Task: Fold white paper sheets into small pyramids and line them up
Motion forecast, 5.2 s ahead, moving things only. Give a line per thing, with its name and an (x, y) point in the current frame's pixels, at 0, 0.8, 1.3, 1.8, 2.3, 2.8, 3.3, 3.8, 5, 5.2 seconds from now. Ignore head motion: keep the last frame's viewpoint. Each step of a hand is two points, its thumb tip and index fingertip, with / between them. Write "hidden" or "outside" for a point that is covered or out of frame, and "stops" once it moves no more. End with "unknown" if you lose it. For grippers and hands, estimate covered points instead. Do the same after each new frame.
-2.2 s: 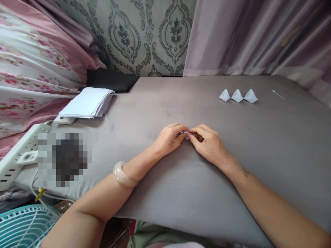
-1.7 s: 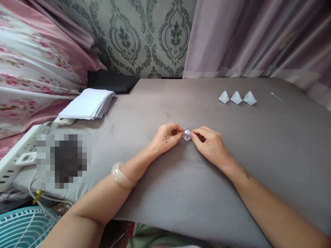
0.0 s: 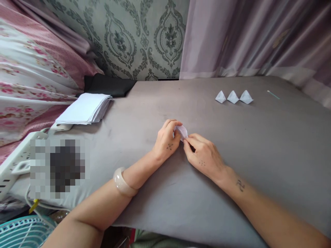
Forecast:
small white folded paper pyramid: (183, 132) (183, 139) (186, 140) (188, 138) (190, 135) (186, 135) (187, 130) (184, 134) (174, 136) (175, 137)
left hand: (174, 133)/(182, 126) (181, 134)/(186, 124) (186, 134)/(188, 136) (188, 134)/(189, 133) (188, 138)/(191, 138) (184, 131)/(187, 133) (186, 135)/(186, 133) (184, 140)/(184, 138) (174, 129)/(175, 131) (177, 128)/(176, 129)
right hand: (188, 141)/(185, 148) (189, 139)/(185, 133) (189, 136)/(185, 138) (193, 131)/(190, 139) (194, 128)/(195, 141) (188, 132)/(183, 135) (186, 135)/(185, 136) (187, 134)/(184, 138) (179, 145)/(173, 144) (180, 144)/(177, 146)

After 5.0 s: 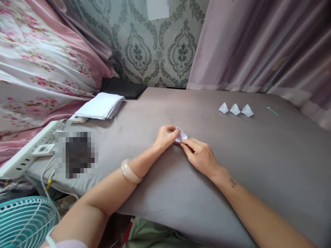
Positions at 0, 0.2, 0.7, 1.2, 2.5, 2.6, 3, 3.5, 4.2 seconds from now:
small white folded paper pyramid: (181, 136) (182, 136) (179, 136) (186, 127) (213, 106) stops
left hand: (180, 131)/(180, 133) (183, 130)/(182, 131) (178, 130)/(179, 128) (176, 119)/(178, 122) (179, 126)/(178, 124) (178, 126)/(178, 124) (178, 127)/(178, 125) (165, 132)/(167, 133) (103, 108)/(107, 107)
right hand: (184, 145)/(179, 144) (185, 144)/(181, 146) (184, 145)/(181, 146) (191, 136)/(188, 138) (217, 112)/(216, 108) (218, 113)/(217, 108) (195, 135)/(190, 133) (192, 141)/(188, 140) (189, 141)/(188, 139)

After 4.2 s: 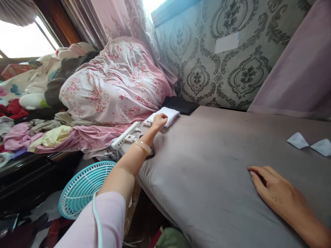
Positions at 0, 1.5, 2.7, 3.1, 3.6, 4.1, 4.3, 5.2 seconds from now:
white paper sheet: (167, 114) (167, 115) (168, 115) (205, 111) (238, 149) (244, 162) (240, 161) (242, 158)
left hand: (167, 120)/(169, 119) (166, 125)/(163, 116) (163, 116)/(164, 114) (183, 107)/(183, 106) (213, 151)/(212, 146) (221, 154)/(220, 157) (211, 144)/(213, 149) (220, 157)/(214, 160)
right hand: (251, 175)/(247, 172) (252, 174)/(248, 172) (251, 173)/(247, 171) (252, 173)/(247, 171) (258, 175)/(262, 166) (266, 190)/(252, 168) (266, 190)/(250, 175) (262, 173)/(265, 183)

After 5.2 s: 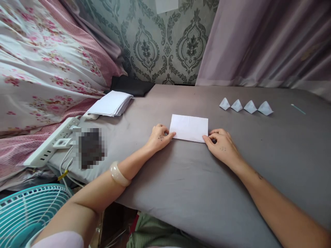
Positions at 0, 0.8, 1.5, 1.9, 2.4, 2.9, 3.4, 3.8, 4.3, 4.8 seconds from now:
white paper sheet: (189, 129) (188, 130) (189, 128) (197, 138) (196, 138) (198, 136) (199, 140) (198, 135) (199, 130) (197, 131)
left hand: (174, 133)/(169, 137) (186, 141)/(188, 136) (179, 120)/(180, 127) (189, 132)/(186, 134) (185, 132)/(183, 126) (178, 138)/(192, 135) (183, 144)/(191, 144) (189, 141)/(191, 142) (188, 133)/(184, 137) (187, 132)/(183, 138)
right hand: (204, 136)/(207, 143) (202, 141)/(199, 138) (216, 124)/(204, 130) (199, 136)/(202, 132) (205, 134)/(209, 128) (207, 137)/(203, 134) (218, 138)/(209, 136) (217, 150)/(205, 144) (206, 135)/(211, 143) (205, 136)/(211, 142)

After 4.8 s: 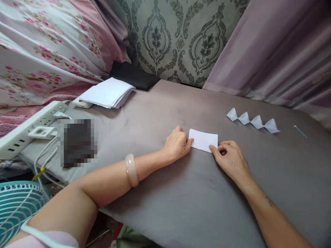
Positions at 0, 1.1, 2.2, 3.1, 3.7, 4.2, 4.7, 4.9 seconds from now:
white paper sheet: (203, 141) (202, 141) (201, 141) (200, 137) (194, 137) stops
left hand: (192, 140)/(186, 145) (192, 142)/(193, 144) (191, 144)/(190, 132) (194, 144)/(194, 146) (189, 148)/(187, 149) (189, 144)/(187, 147) (189, 144)/(185, 145) (188, 144)/(186, 144)
right hand: (211, 147)/(216, 155) (213, 146)/(217, 151) (210, 152)/(209, 143) (220, 153)/(211, 142) (207, 150)/(205, 150) (207, 143)/(209, 149) stops

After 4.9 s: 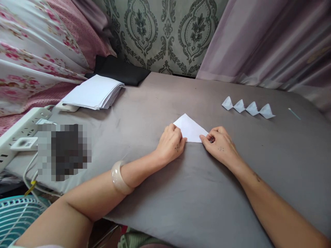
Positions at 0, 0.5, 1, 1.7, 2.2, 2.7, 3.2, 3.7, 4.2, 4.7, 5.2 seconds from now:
white paper sheet: (189, 130) (189, 129) (190, 129) (190, 130) (191, 130) (190, 132) (191, 131) (195, 129) stops
left hand: (185, 139)/(182, 139) (183, 139)/(194, 133) (185, 139)/(194, 134) (176, 129)/(172, 123) (174, 129)/(171, 124) (178, 141)/(181, 131) (184, 142)/(190, 143) (192, 139)/(189, 138) (193, 137)/(191, 131) stops
right hand: (201, 136)/(207, 142) (201, 136)/(207, 142) (209, 139)/(210, 139) (188, 151)/(185, 140) (193, 145)/(188, 138) (203, 142)/(191, 139) (204, 149)/(191, 148) (207, 150)/(193, 150) (207, 150)/(193, 150) (208, 150)/(193, 149) (208, 150)/(192, 143)

